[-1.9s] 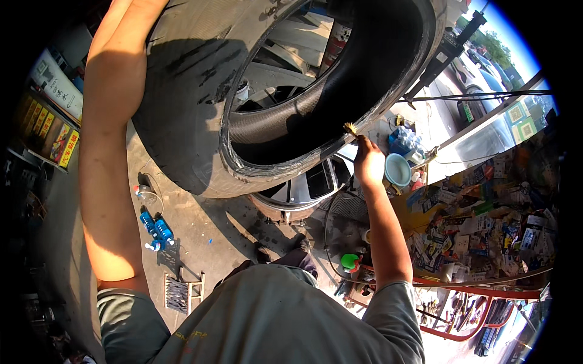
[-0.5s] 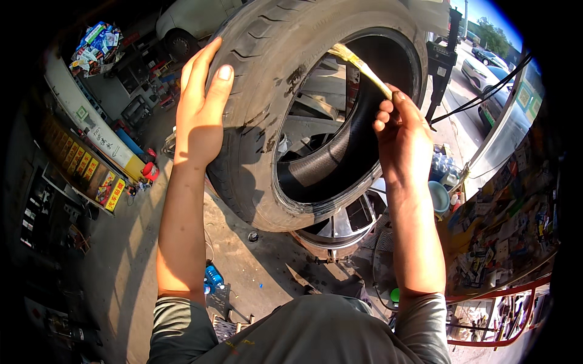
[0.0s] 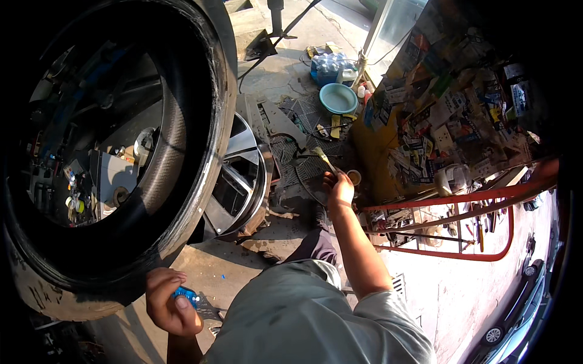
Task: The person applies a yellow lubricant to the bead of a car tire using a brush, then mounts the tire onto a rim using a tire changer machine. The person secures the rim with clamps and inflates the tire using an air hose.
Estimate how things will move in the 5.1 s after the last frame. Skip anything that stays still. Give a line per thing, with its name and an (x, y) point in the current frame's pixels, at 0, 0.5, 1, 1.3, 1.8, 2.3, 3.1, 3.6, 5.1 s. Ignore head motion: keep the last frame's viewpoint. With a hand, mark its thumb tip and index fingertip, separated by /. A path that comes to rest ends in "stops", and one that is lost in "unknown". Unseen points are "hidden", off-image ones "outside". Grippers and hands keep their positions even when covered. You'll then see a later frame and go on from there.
black car tire: (118, 155) (118, 155) (118, 155) (118, 155) (118, 155) (118, 155) (99, 130) (91, 135) (162, 179)
small lubricant brush: (326, 161) (352, 191) (353, 184) (353, 184) (353, 184) (353, 184) hidden hidden hidden
left hand: (180, 300)/(175, 285) (278, 260)/(276, 260) (274, 277)/(269, 279) (247, 308)/(245, 313) (228, 301)/(229, 302) (133, 305)/(134, 294) (110, 309)/(108, 295) (102, 330)/(93, 307) (84, 231)/(64, 240)
right hand: (336, 171)/(331, 168) (352, 195)/(350, 197) (340, 207)/(338, 210) (321, 215)/(322, 217) (322, 136)/(320, 140) (312, 67)/(301, 79) (236, 37)/(223, 40) (244, 26)/(226, 32) (204, 47)/(215, 50)

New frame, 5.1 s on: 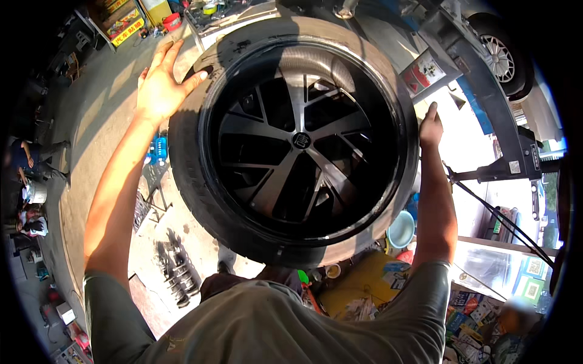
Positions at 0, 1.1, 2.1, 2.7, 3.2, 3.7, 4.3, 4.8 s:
black car tire: (296, 141) (294, 161) (301, 165) (290, 139) (292, 146) (298, 152) (305, 160) (314, 166)
left hand: (198, 68)/(174, 44) (174, 187)/(175, 195) (218, 120)/(225, 129) (326, 70)/(329, 82) (261, 80)/(265, 88) (270, 93)/(275, 106) (274, 90)/(278, 101) (270, 75)/(274, 86)
right hand: (435, 124)/(433, 132) (342, 103)/(343, 104) (376, 253)/(367, 242) (241, 255)/(235, 248) (342, 280)/(333, 269) (327, 282)/(313, 287) (347, 269)/(355, 277) (359, 247)/(368, 257)

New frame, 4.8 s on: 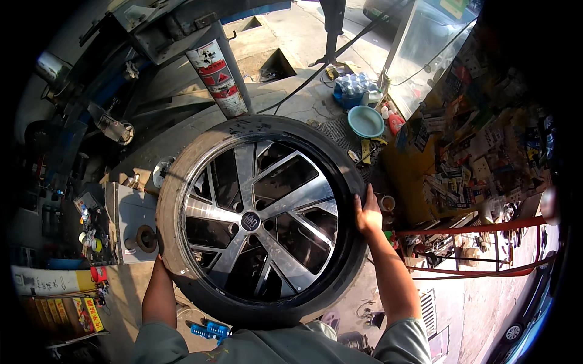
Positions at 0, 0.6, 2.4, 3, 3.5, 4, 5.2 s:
black car tire: (262, 220) (264, 210) (269, 220) (280, 215) (282, 213) (264, 223) (262, 231)
tire changer swing arm with mounting head: (333, 20) (333, 20) (333, 20) (143, 148) (159, 89) (329, 46) (329, 46)
left hand: (159, 220)/(171, 221) (370, 257)/(364, 228) (371, 250)/(365, 224) (197, 154)/(206, 154) (185, 142)/(194, 133) (209, 256)/(197, 252) (217, 304)/(205, 308)
right hand: (359, 196)/(373, 187) (348, 200)/(361, 188) (375, 156)/(379, 154) (359, 201)/(363, 200) (357, 210)/(368, 203) (361, 203)/(372, 202) (368, 188)/(372, 189)

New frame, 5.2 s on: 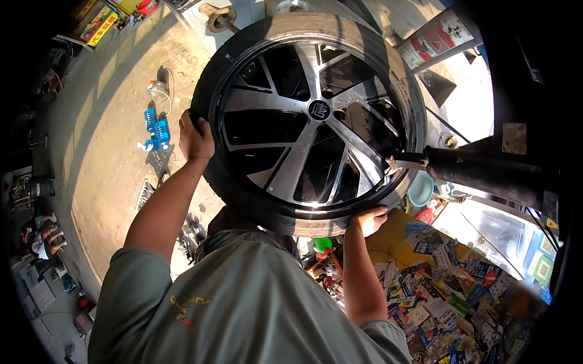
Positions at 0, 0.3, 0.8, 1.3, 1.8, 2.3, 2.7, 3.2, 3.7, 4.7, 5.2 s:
black car tire: (308, 123) (308, 122) (306, 120) (315, 121) (314, 125) (313, 130) (312, 125) (316, 120) (309, 121) (300, 125) (297, 131)
long metal assist arm with press block: hidden hidden hidden hidden hidden hidden outside (175, 55) (175, 55) outside (225, 71)
left hand: (201, 118)/(189, 109) (205, 116)/(189, 110) (211, 115)/(192, 106) (197, 87)/(187, 72) outside unknown
right hand: (386, 207)/(382, 211) (388, 203)/(382, 207) (229, 197)/(237, 191) (229, 186)/(238, 186) (229, 195)/(236, 196) (224, 204)/(230, 208) (223, 192)/(229, 194) (224, 181)/(229, 182) (225, 180)/(230, 180) (219, 182)/(225, 183) (217, 180)/(223, 178)

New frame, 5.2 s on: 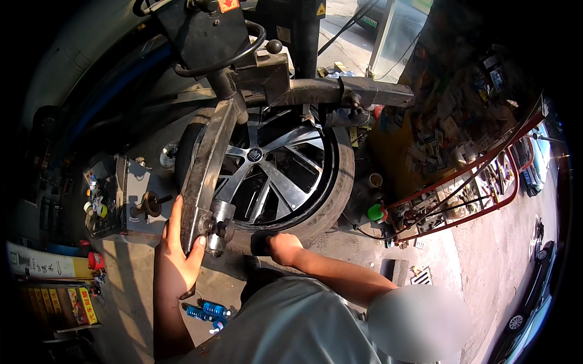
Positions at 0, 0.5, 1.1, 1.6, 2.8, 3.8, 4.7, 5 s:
long metal assist arm with press block: (202, 173) (197, 174) (205, 173) (214, 163) (206, 196) (205, 192) (220, 205) (222, 207)
metal assist arm with bead roller: (351, 93) (356, 94) (338, 90) (346, 94) (333, 95) (352, 102) stops
left hand: (200, 239)/(179, 197) (198, 234)/(177, 211) (203, 237)/(177, 212) (210, 230)/(200, 216) (385, 110)/(391, 131) (208, 243)/(181, 238) (232, 266)/(208, 267) (233, 264)/(210, 267)
right hand: (270, 250)/(272, 247) (379, 110)/(330, 103) (356, 89)/(370, 65) (384, 100)/(383, 87) (370, 89)/(366, 81) (224, 239)/(227, 224) (261, 242)/(256, 229) (262, 241)/(258, 233)

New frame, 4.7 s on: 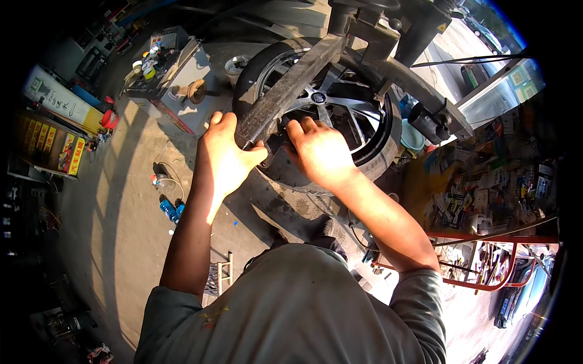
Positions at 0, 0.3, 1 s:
right hand: (292, 148)/(298, 133) (296, 146)/(297, 136) (279, 134)/(277, 156)

